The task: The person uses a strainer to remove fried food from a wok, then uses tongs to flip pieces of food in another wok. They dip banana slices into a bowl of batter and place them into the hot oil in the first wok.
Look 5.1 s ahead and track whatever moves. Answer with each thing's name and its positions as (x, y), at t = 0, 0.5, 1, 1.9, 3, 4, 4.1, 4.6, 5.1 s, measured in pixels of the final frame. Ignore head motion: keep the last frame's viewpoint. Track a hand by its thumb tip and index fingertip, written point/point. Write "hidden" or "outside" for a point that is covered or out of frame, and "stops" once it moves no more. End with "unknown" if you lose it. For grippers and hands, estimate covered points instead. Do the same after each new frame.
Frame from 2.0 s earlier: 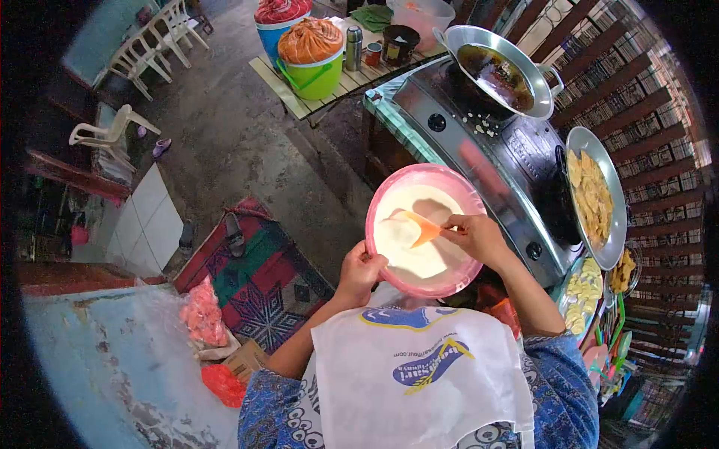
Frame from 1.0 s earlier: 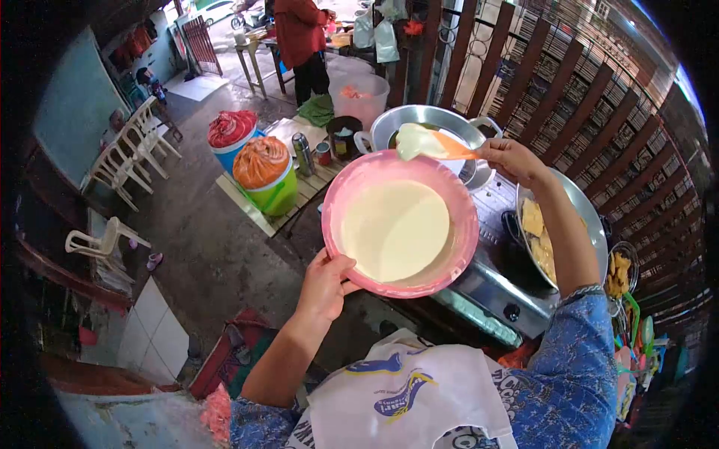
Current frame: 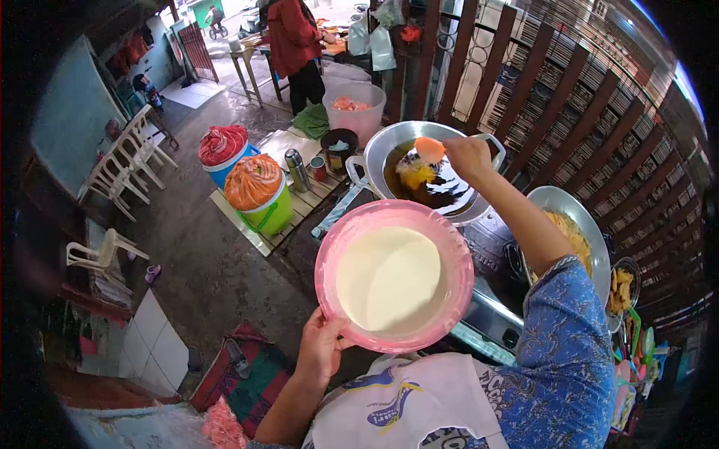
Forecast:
pink plastic batter bowl: (394, 276) (403, 336) (449, 385) (500, 389) (452, 386) (430, 387) (430, 386) (424, 381) (410, 349)
orange plastic ladle: (431, 148) (442, 292) (464, 384) (512, 388) (462, 388) (442, 372) (440, 374) (420, 379) (427, 333)
fan-cut banana piece: hidden hidden (579, 391) (573, 380) (421, 390) (411, 384) (411, 381) (398, 379) (397, 328)
left hand: (344, 317)/(342, 297) (351, 372)/(350, 352) (398, 413)/(401, 394) (461, 416)/(462, 401) (413, 408)/(414, 394) (393, 407)/(394, 394) (393, 406)/(393, 393) (387, 401)/(387, 388) (365, 373)/(364, 357)
right hand: (452, 148)/(453, 149) (486, 300)/(479, 287) (548, 373)/(551, 362) (575, 372)/(577, 366) (490, 391)/(494, 389) (464, 372)/(468, 362) (462, 375)/(465, 366) (441, 382)/(443, 374) (450, 339)/(449, 330)

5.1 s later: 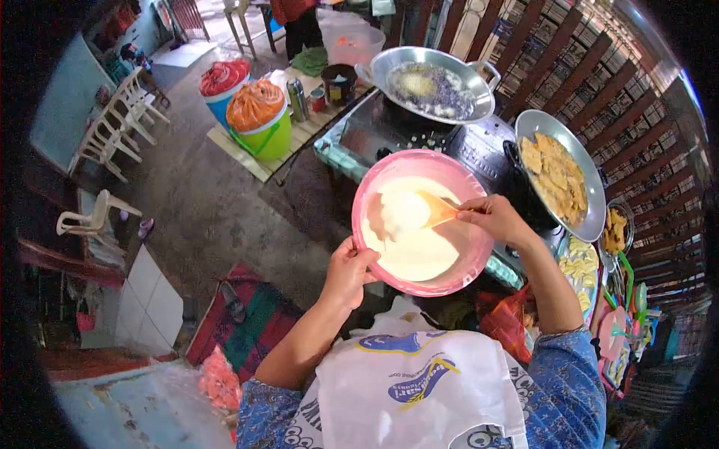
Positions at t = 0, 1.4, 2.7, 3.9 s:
pink plastic batter bowl: (422, 222) (404, 184) (514, 309) (489, 294)
orange plastic ladle: (438, 210) (455, 82) (525, 308) (499, 290)
fan-cut banana piece: (406, 211) (429, 96) stops
fan-cut banana piece: hidden hidden (576, 300) (466, 289)
left hand: (376, 250)/(375, 235) (358, 220)/(355, 205) (479, 335)/(478, 319) (448, 324)/(448, 308)
right hand: (462, 213)/(459, 208) (478, 85)/(481, 89) (588, 303)/(589, 293) (517, 292)/(518, 276)

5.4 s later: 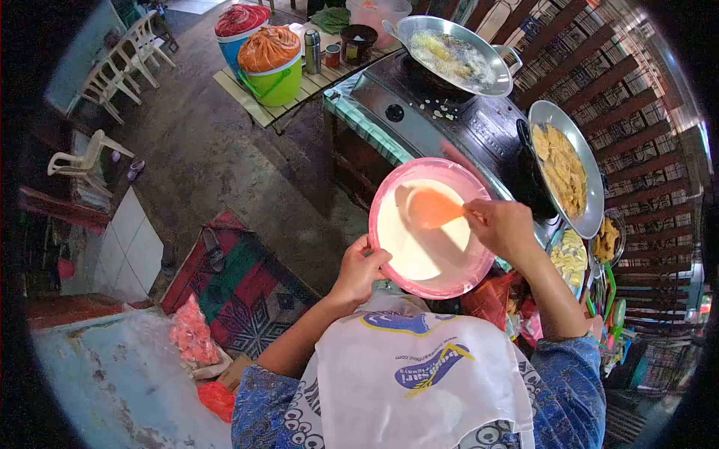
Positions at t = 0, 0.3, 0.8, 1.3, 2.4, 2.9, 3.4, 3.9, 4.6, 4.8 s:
pink plastic batter bowl: (433, 228) (433, 231) (426, 233) (418, 232) (441, 127) (434, 153) (438, 160) (467, 227) (518, 269) (520, 269)
orange plastic ladle: (436, 209) (453, 201) (436, 219) (415, 227) (508, 72) (494, 81) (512, 91) (497, 236) (527, 274) (530, 274)
fan-cut banana piece: (409, 210) (415, 217) (401, 224) (387, 230) (478, 57) (475, 78) (467, 70) hidden hidden hidden
left hand: (387, 251)/(389, 237) (388, 251)/(388, 243) (382, 253)/(385, 238) (372, 252)/(374, 238) (389, 146)/(389, 133) (385, 173)/(386, 162) (385, 183)/(387, 168) (417, 241)/(419, 220) (487, 287)/(485, 269) (490, 288)/(488, 270)
right hand: (473, 214)/(476, 211) (482, 204)/(484, 199) (463, 221)/(466, 216) (438, 229)/(443, 225) (530, 81)/(529, 91) (510, 80)/(516, 82) (539, 111)/(534, 113) (520, 253)/(521, 241) (572, 269)/(575, 256) (575, 270)/(575, 262)

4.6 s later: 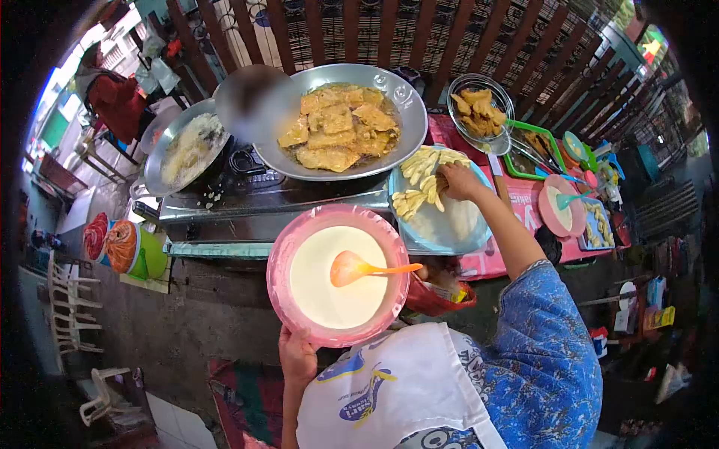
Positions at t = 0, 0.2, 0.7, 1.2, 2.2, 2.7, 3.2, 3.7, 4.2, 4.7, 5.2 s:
pink plastic batter bowl: (338, 275) (340, 273) (321, 275) (277, 300) (235, 315) (231, 315) (225, 313) (208, 304) (173, 244) (192, 254) (184, 265)
orange plastic ladle: (356, 268) (359, 265) (338, 269) (295, 291) (224, 304) (231, 295) (221, 311) (217, 291) (174, 169) (205, 153) (195, 148)
fan-cut banana piece: (434, 190) (434, 189) (386, 204) (245, 319) (212, 325) (211, 325) (201, 331) (195, 309) (145, 188) (183, 168) (173, 172)
left hand: (305, 326)/(299, 307) (309, 324)/(304, 306) (296, 325)/(292, 309) (264, 342)/(260, 330) (231, 351)/(228, 337) (226, 351)/(224, 337) (220, 347)/(217, 335) (203, 338)/(200, 326) (165, 289)/(163, 276) (184, 298)/(182, 287) (178, 308)/(176, 298)
right hand: (451, 184)/(442, 169) (448, 186)/(444, 177) (399, 185)/(400, 176) (317, 289)/(305, 273) (232, 295)/(237, 286) (238, 286)/(242, 276) (225, 307)/(232, 297) (223, 285)/(227, 278) (181, 160)/(191, 162) (207, 139)/(217, 131) (209, 138)/(219, 134)

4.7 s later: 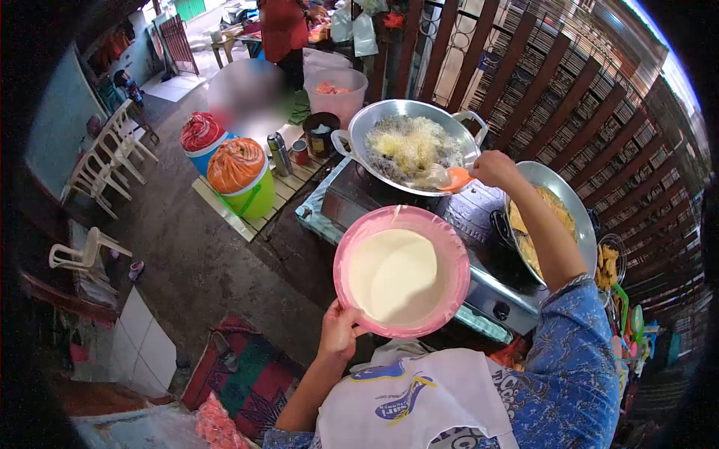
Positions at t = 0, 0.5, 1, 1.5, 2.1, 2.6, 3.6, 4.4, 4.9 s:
pink plastic batter bowl: (401, 271) (406, 285) (430, 333) (475, 363) (506, 364) (495, 360) (430, 364) (414, 367) (406, 367)
orange plastic ladle: (455, 178) (470, 176) (449, 329) (490, 361) (518, 360) (508, 357) (441, 353) (425, 348) (406, 361)
fan-cut banana piece: (569, 297) (569, 297) (569, 297) (569, 297) (561, 291) (566, 336) (402, 370) (392, 366) (376, 376)
left hand: (359, 307)/(357, 292) (359, 321)/(359, 307) (380, 362)/(379, 345) (434, 399)/(432, 380) (472, 400)/(470, 381) (457, 394)/(456, 378) (390, 393)/(390, 377) (372, 393)/(371, 380) (365, 391)/(365, 378)
right hand: (474, 172)/(479, 170) (498, 186)/(500, 187) (489, 337)/(479, 325) (593, 312)/(594, 303) (562, 292)/(567, 289) (570, 327)/(576, 323) (478, 355)/(485, 350) (449, 346)/(455, 335) (432, 360)/(435, 347)

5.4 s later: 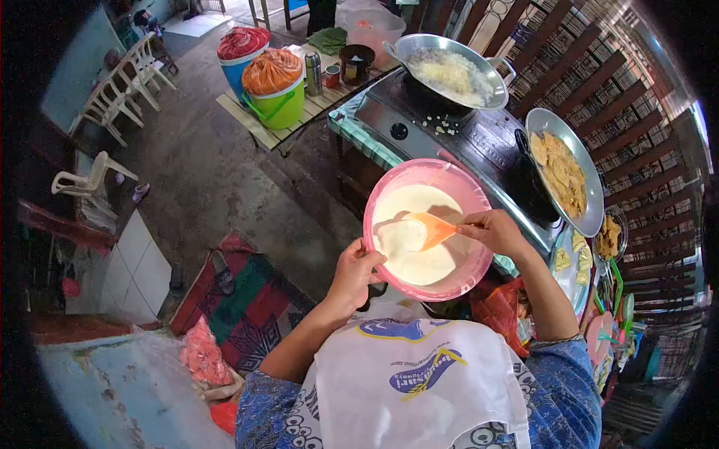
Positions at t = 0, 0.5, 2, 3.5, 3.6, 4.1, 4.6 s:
pink plastic batter bowl: (428, 229) (441, 147) (457, 215) (520, 269) (514, 265) (482, 250) (455, 242)
orange plastic ladle: (436, 229) (483, 119) (482, 212) (526, 276) (520, 272) (506, 256) (460, 241)
fan-cut banana piece: (404, 235) (452, 111) hidden hidden hidden hidden hidden
fan-cut banana piece: hidden hidden (610, 251) (549, 261) (518, 258) (470, 238) (430, 239)
left hand: (381, 253)/(384, 240) (392, 171)/(391, 158) (410, 235)/(408, 218) (484, 293)/(483, 277) (477, 291)/(476, 275) (442, 276)/(441, 263) (412, 269)/(413, 254)
right hand: (461, 228)/(463, 224) (512, 124)/(509, 132) (507, 235)/(507, 220) (549, 248)/(548, 242) (535, 256)/(536, 243) (532, 255)/(529, 251) (494, 238)/(494, 238)

